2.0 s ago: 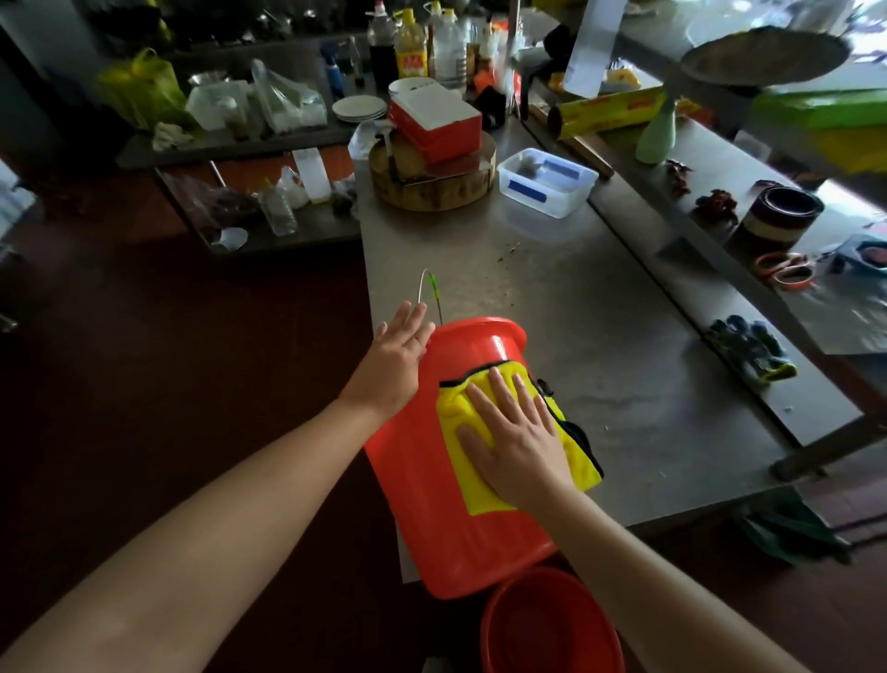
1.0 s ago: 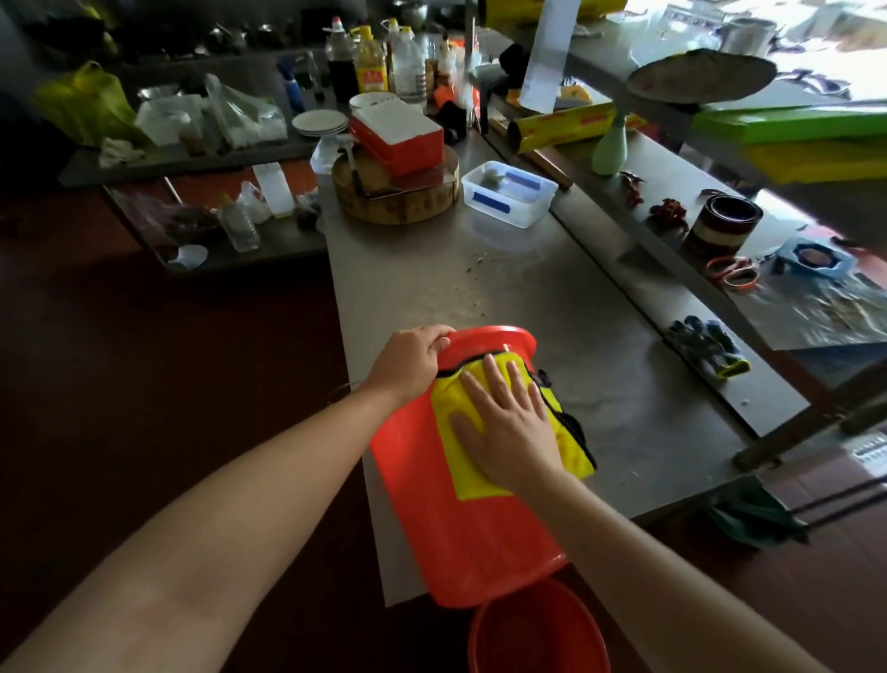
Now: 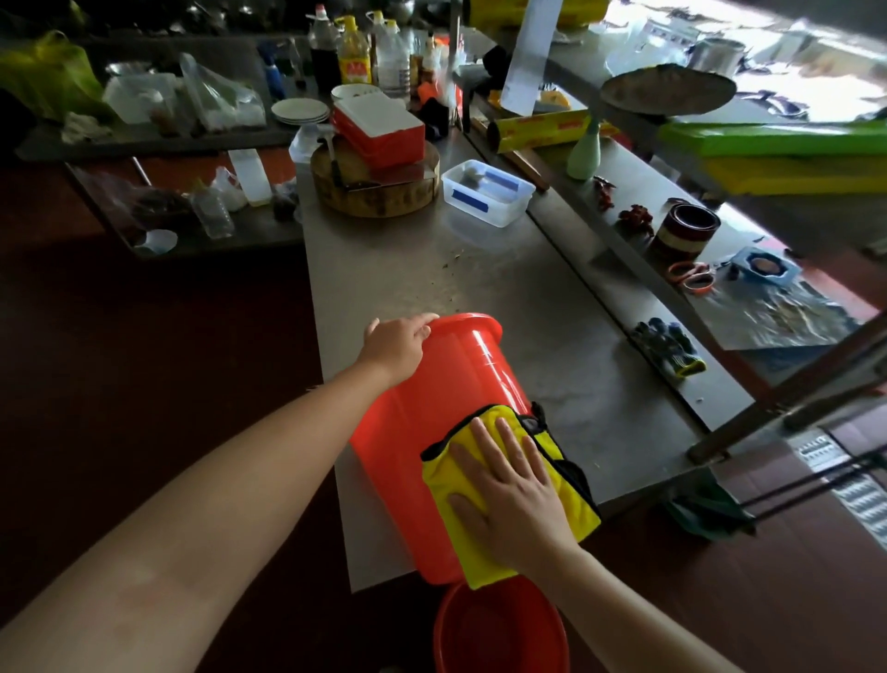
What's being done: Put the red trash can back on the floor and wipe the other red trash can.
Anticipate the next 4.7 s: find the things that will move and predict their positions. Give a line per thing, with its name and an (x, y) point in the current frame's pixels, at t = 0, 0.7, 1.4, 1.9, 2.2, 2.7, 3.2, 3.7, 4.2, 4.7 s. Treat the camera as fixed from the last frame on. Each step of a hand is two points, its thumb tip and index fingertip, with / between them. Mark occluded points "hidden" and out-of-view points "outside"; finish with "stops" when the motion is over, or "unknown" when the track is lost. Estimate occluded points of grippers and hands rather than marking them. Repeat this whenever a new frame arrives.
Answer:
red plastic bucket with wire handle: (452, 444) (433, 450) (441, 450) (421, 452) (412, 460) (420, 456) (447, 455) (456, 447) (460, 449) (438, 449)
yellow cloth with black trim: (507, 491) (468, 426) (496, 491) (443, 396) (461, 457) (479, 503) (470, 393) (512, 464) (524, 499) (474, 404)
left hand: (424, 325)/(432, 315) (389, 343)/(400, 329) (415, 328)/(422, 320) (387, 335)/(396, 327) (364, 347)/(377, 338) (420, 328)/(421, 326) (419, 335)/(424, 330) (423, 336)/(429, 329) (449, 329)/(454, 317) (418, 333)/(422, 329)
right hand: (453, 486)/(457, 437) (419, 419)/(428, 375) (446, 478)/(453, 431) (393, 385)/(402, 348) (415, 455)/(419, 408) (430, 495)/(433, 447) (424, 378)/(430, 342) (465, 453)/(470, 410) (476, 479)/(479, 434) (431, 386)/(440, 351)

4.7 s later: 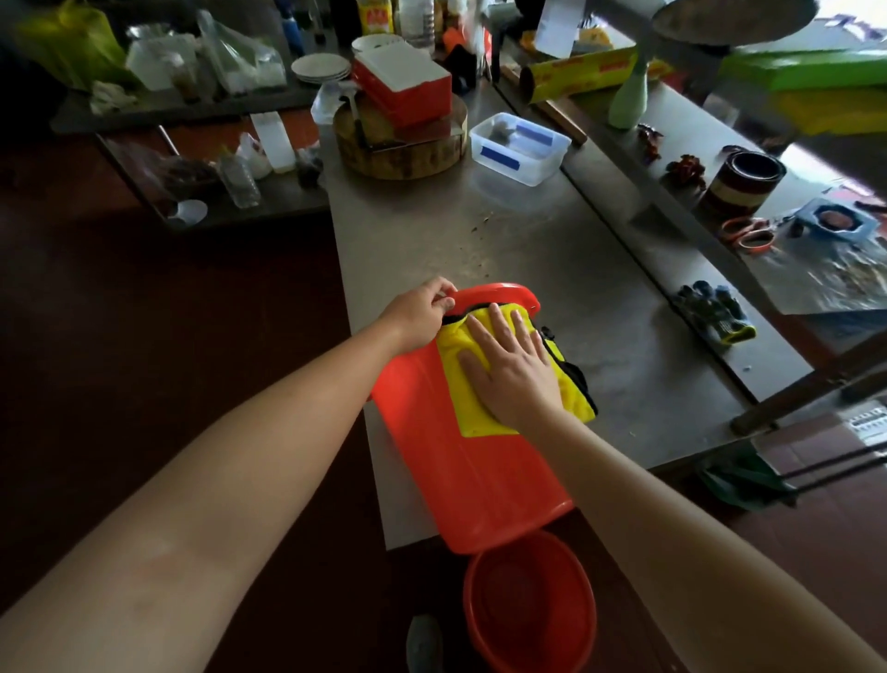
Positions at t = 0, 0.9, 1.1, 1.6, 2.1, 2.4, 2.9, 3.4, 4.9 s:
red plastic bucket with wire handle: (471, 416) (477, 421) (469, 425) (464, 426) (463, 427) (488, 416) (494, 406) (505, 402) (461, 418)
yellow cloth with black trim: (509, 372) (540, 437) (507, 379) (525, 440) (545, 481) (536, 406) (523, 394) (565, 449) (516, 448)
left hand: (450, 299)/(454, 295) (458, 301)/(472, 288) (432, 308)/(448, 295) (434, 307)/(445, 295) (474, 296)/(482, 286) (474, 293)/(481, 280) (443, 301)/(455, 287) (482, 287)/(488, 275) (466, 292)/(458, 291)
right hand: (464, 353)/(473, 317) (490, 411)/(496, 368) (460, 358)/(468, 322) (477, 422)/(482, 377) (499, 460)/(498, 412) (488, 388)/(493, 344) (476, 389)/(480, 349) (518, 435)/(518, 393) (467, 424)/(465, 385)

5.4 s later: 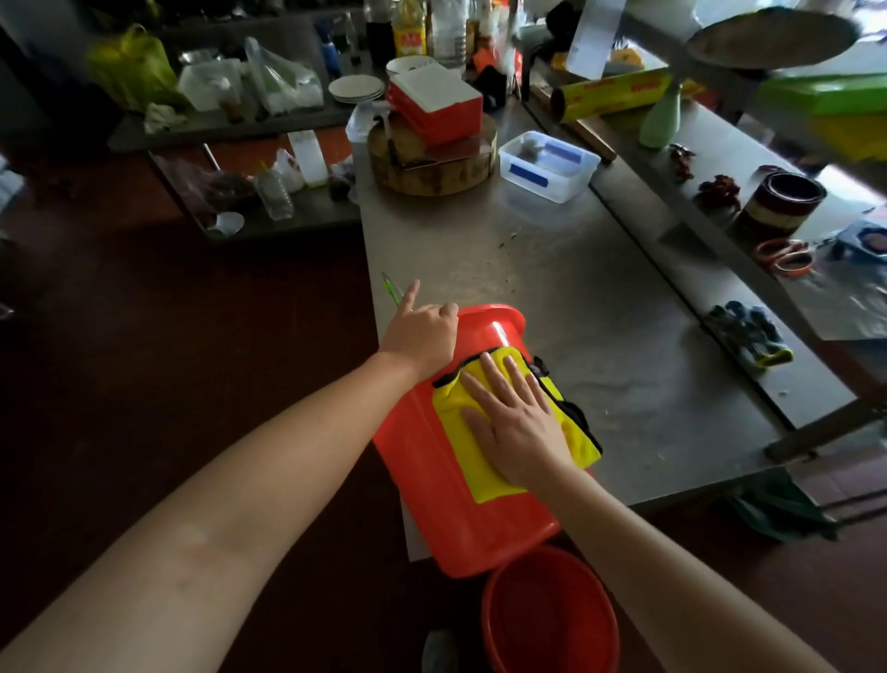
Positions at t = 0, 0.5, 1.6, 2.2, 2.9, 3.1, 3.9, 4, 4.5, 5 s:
red plastic bucket with wire handle: (471, 438) (477, 435) (509, 442) (512, 444) (513, 435) (524, 435) (551, 430) (553, 429) (551, 412) (596, 440)
yellow cloth with black trim: (511, 423) (552, 498) (559, 490) (533, 427) (611, 465) (613, 492) (636, 479) (640, 478) (653, 463) (642, 384)
left hand: (446, 319)/(444, 317) (500, 306)/(497, 307) (489, 324)/(485, 313) (480, 324)/(480, 314) (502, 315)/(503, 298) (518, 316)/(521, 290) (586, 548)/(549, 477) (582, 547)/(545, 475) (581, 526)/(503, 455) (550, 379)/(485, 382)
right hand: (467, 407)/(465, 370) (512, 479)/(506, 437) (505, 490)/(500, 444) (475, 423)/(477, 377) (573, 449)/(580, 401) (553, 492)/(570, 429) (610, 475)/(591, 423) (615, 471)/(595, 421) (639, 429)/(629, 392) (618, 348)/(616, 301)

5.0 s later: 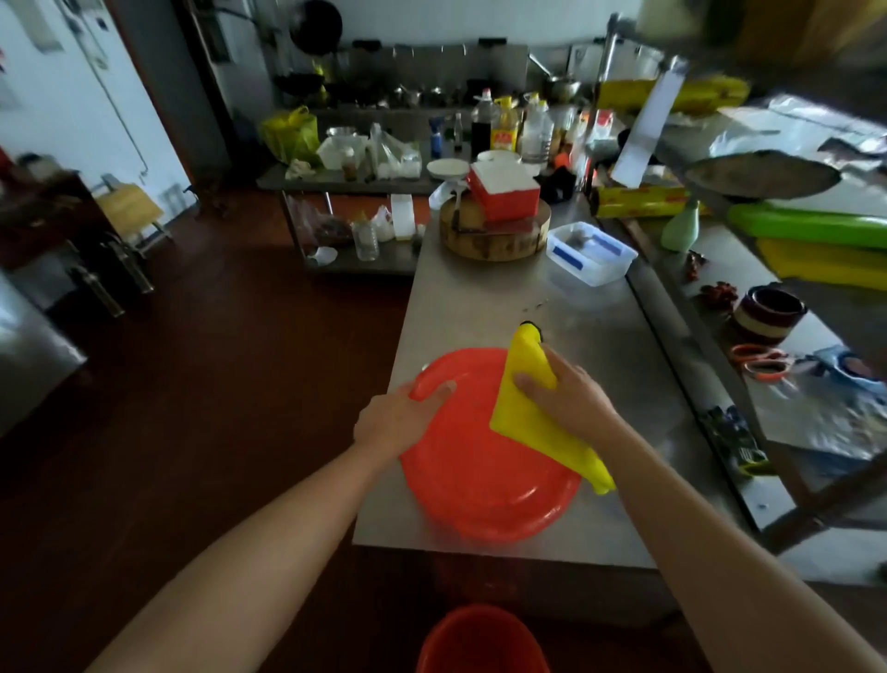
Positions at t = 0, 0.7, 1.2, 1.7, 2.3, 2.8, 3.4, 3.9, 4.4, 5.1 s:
red plastic bucket with wire handle: (492, 444) (449, 432) (430, 422) (423, 420) (437, 427) (449, 428) (465, 434) stops
yellow cloth with black trim: (541, 409) (451, 370) (479, 373) (447, 378) (477, 392) (508, 395) (489, 408) (479, 416) (516, 425) (505, 439)
left hand: (454, 377)/(427, 383) (393, 389)/(388, 379) (409, 434)/(390, 396) (408, 439)/(387, 387) (416, 440)/(393, 386) (430, 443)/(403, 396) (443, 454)/(413, 411) (436, 453)/(413, 417) stops
right hand: (518, 371)/(539, 342) (403, 363)/(413, 344) (438, 357)/(455, 345) (392, 362)/(423, 346) (420, 373)/(447, 358) (459, 377)/(478, 362) (437, 399)/(453, 376) (425, 405)/(440, 384) (468, 413)/(483, 395) (479, 447)/(462, 410)

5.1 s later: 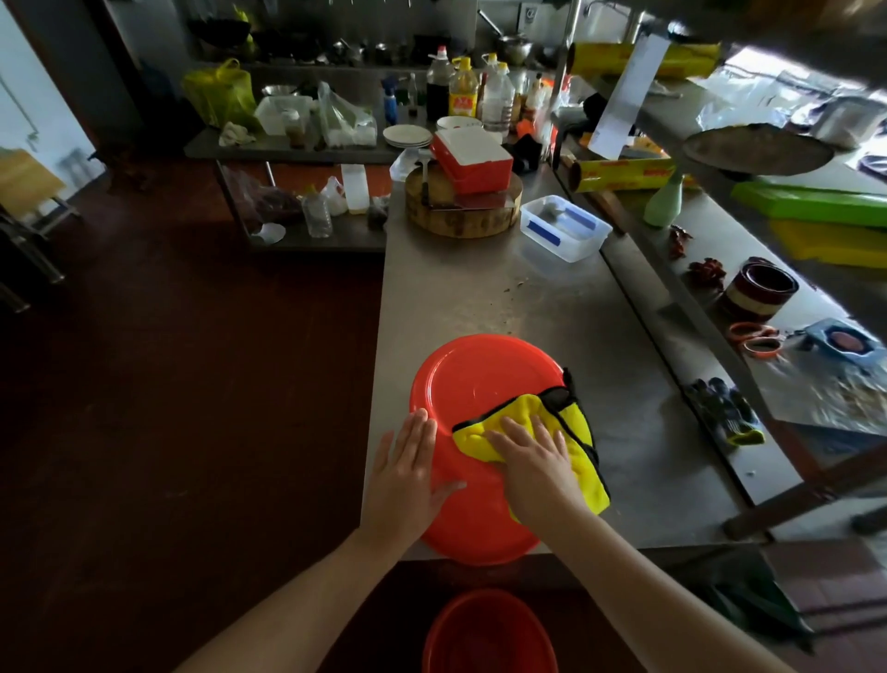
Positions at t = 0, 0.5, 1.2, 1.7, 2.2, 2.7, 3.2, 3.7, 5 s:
yellow cloth with black trim: (538, 450) (511, 382) (521, 413) (537, 423) (526, 379) (539, 440) (538, 378) (547, 439) (548, 445)
right hand: (510, 461)/(485, 420) (472, 382)/(447, 352) (480, 409)/(457, 374) (484, 429)/(471, 388) (490, 377)/(471, 347) (502, 454)/(486, 409) (504, 377)/(487, 350) (517, 447)/(512, 414) (510, 441)/(512, 422)

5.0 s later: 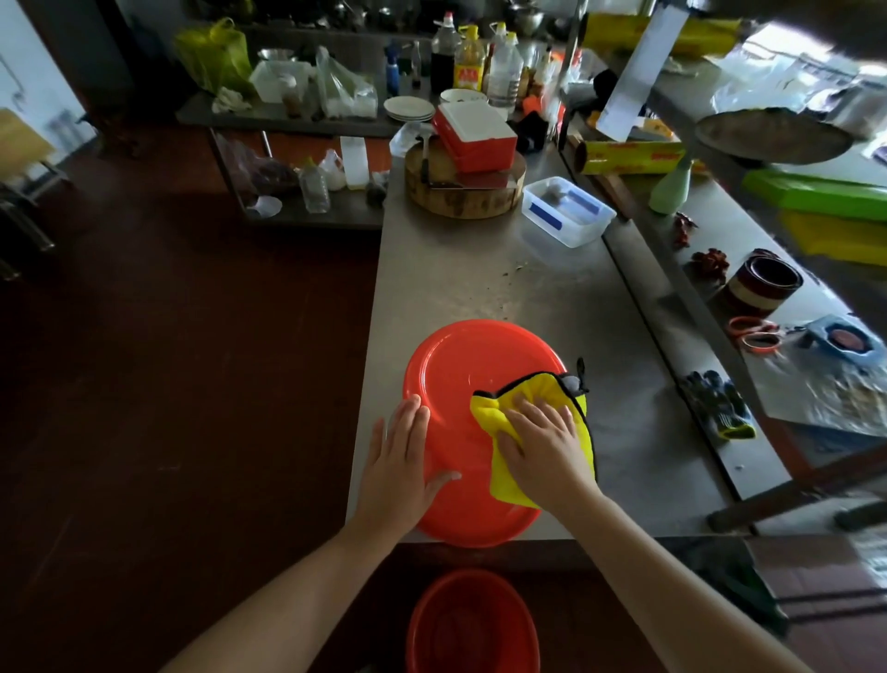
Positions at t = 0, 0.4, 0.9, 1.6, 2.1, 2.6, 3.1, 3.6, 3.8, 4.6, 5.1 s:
yellow cloth with black trim: (536, 437) (511, 427) (479, 365) (530, 368) (532, 426) (481, 426) (458, 359) (527, 350) (548, 367) (536, 405) (588, 421)
left hand: (461, 468)/(420, 408) (461, 464)/(421, 402) (462, 467)/(421, 401) (461, 465)/(422, 404) (464, 468)/(423, 402) (427, 451)/(403, 389) (399, 435)/(387, 384) (432, 418)/(436, 379) (439, 423)/(440, 383) (507, 447)/(510, 411) (583, 374)/(587, 368)
right hand: (498, 432)/(501, 412) (458, 424)/(452, 398) (429, 355)/(429, 337) (512, 355)/(524, 336) (510, 421)/(514, 397) (420, 422)/(427, 388) (418, 342)/(422, 328) (507, 329)/(512, 328) (526, 350)/(531, 341) (520, 424)/(522, 388) (571, 398)/(583, 382)

